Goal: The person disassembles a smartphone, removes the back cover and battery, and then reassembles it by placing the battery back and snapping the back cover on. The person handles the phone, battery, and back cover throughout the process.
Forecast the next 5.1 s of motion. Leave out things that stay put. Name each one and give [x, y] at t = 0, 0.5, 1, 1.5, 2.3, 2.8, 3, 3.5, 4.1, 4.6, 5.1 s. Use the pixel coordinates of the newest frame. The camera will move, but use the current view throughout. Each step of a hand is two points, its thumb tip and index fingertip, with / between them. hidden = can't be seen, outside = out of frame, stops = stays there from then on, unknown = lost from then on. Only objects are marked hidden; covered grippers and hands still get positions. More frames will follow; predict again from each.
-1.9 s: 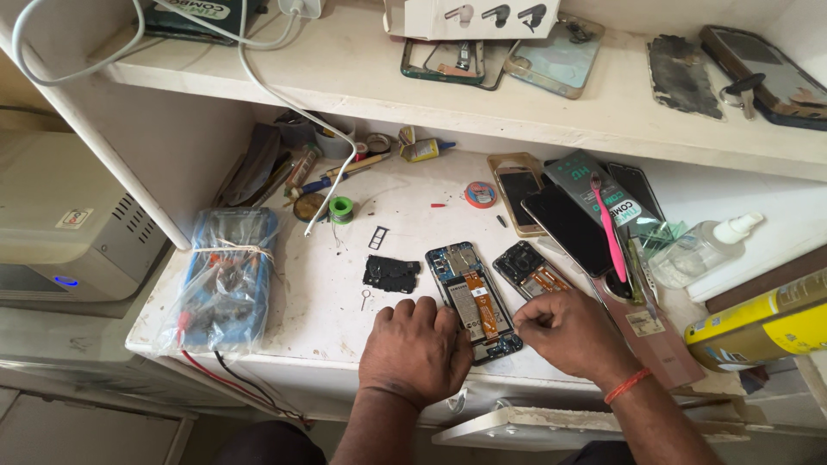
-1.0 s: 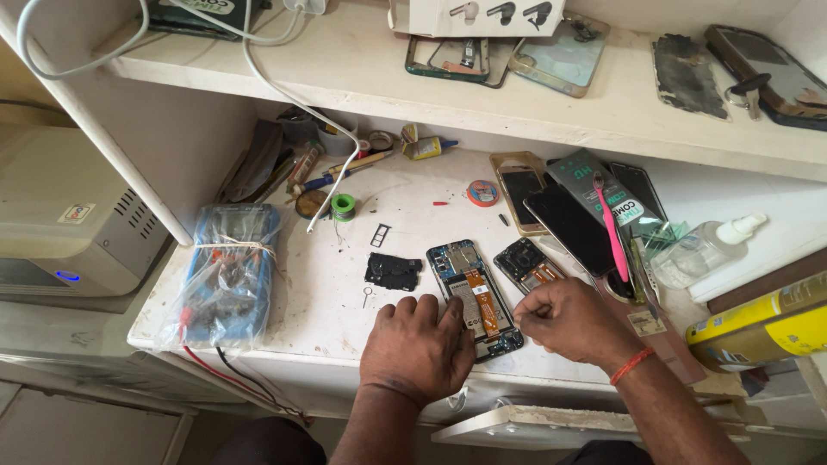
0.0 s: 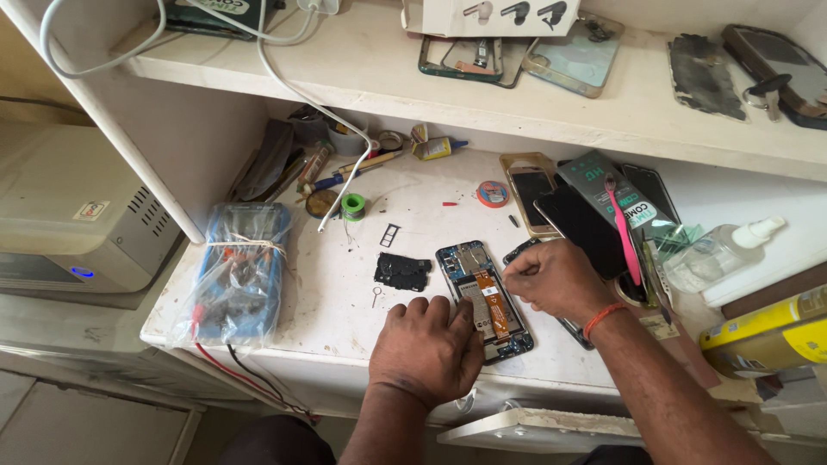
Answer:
thin metal tweezers: [525, 271] [516, 259] [517, 251] hidden hidden [554, 337] [550, 334] [542, 318] [537, 287] hidden hidden
right hand: [504, 280]/[508, 282] [500, 265]/[504, 267] [496, 262]/[499, 262] [497, 261]/[500, 261] [513, 269]/[514, 267] [536, 338]/[535, 328] [531, 333]/[532, 327] [524, 326]/[532, 327] [516, 300]/[522, 299] [503, 272]/[510, 272] [500, 265]/[505, 267]

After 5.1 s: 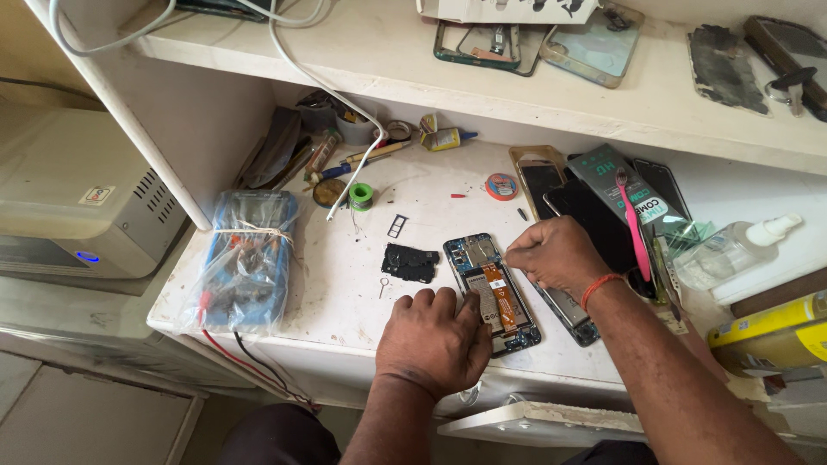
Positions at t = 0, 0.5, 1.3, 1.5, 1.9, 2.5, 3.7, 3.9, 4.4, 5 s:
small black plastic speaker cover: [419, 256] [419, 256] [419, 256] [419, 256] [419, 256] [419, 256] [410, 255] [411, 257] [412, 247] [478, 308]
left hand: [482, 330]/[470, 299] [483, 329]/[469, 300] [483, 329]/[470, 298] [482, 328]/[469, 299] [478, 329]/[469, 299] [475, 328]/[465, 297] [392, 266]/[393, 250] [394, 260]/[395, 249] [394, 252]/[386, 241] [464, 314]/[458, 301]
right hand: [506, 259]/[511, 261] [504, 256]/[512, 258] [501, 254]/[510, 256] [499, 255]/[510, 256] [495, 254]/[508, 257] [494, 255]/[502, 255] [500, 328]/[514, 289] [493, 343]/[515, 289] [505, 352]/[518, 296] [522, 339]/[520, 290]

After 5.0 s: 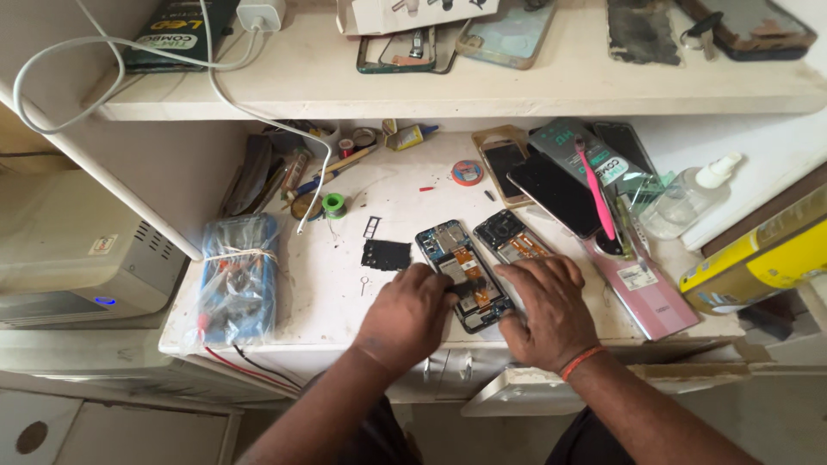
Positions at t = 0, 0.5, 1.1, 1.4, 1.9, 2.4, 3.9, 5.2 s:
small black plastic speaker cover: [461, 289] [489, 301] [468, 272] [466, 271] [469, 276] [473, 280] [478, 287] [490, 308]
left hand: [452, 298]/[446, 286] [473, 317]/[469, 290] [423, 260]/[441, 259] [444, 282]/[446, 275] [443, 277]/[446, 276] [447, 286]/[448, 275] [458, 303]/[455, 271] [467, 312]/[461, 295]
right hand: [510, 312]/[502, 267] [504, 311]/[497, 286] [494, 277]/[495, 273] [486, 275]/[486, 283] [491, 276]/[489, 293] [501, 285]/[493, 288] [503, 297]/[494, 275] [516, 310]/[500, 284]

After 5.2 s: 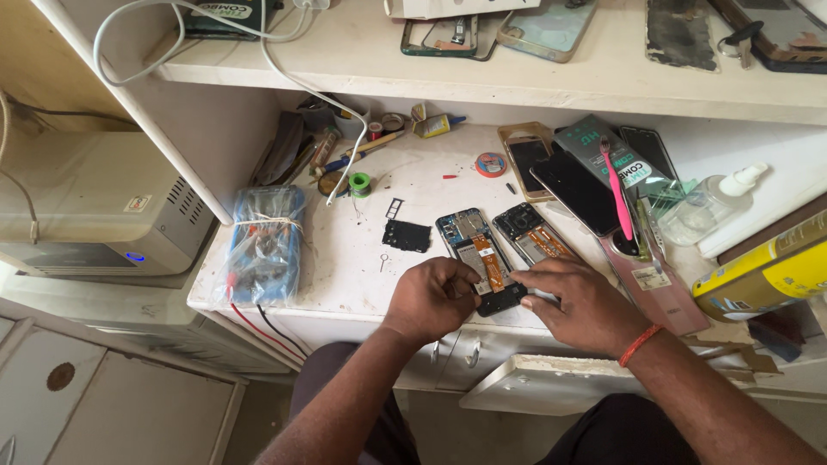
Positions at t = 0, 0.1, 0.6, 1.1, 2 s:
left hand: [478, 302]/[473, 285] [478, 301]/[473, 287] [467, 288]/[477, 283] [458, 329]/[468, 294] [464, 331]/[469, 299]

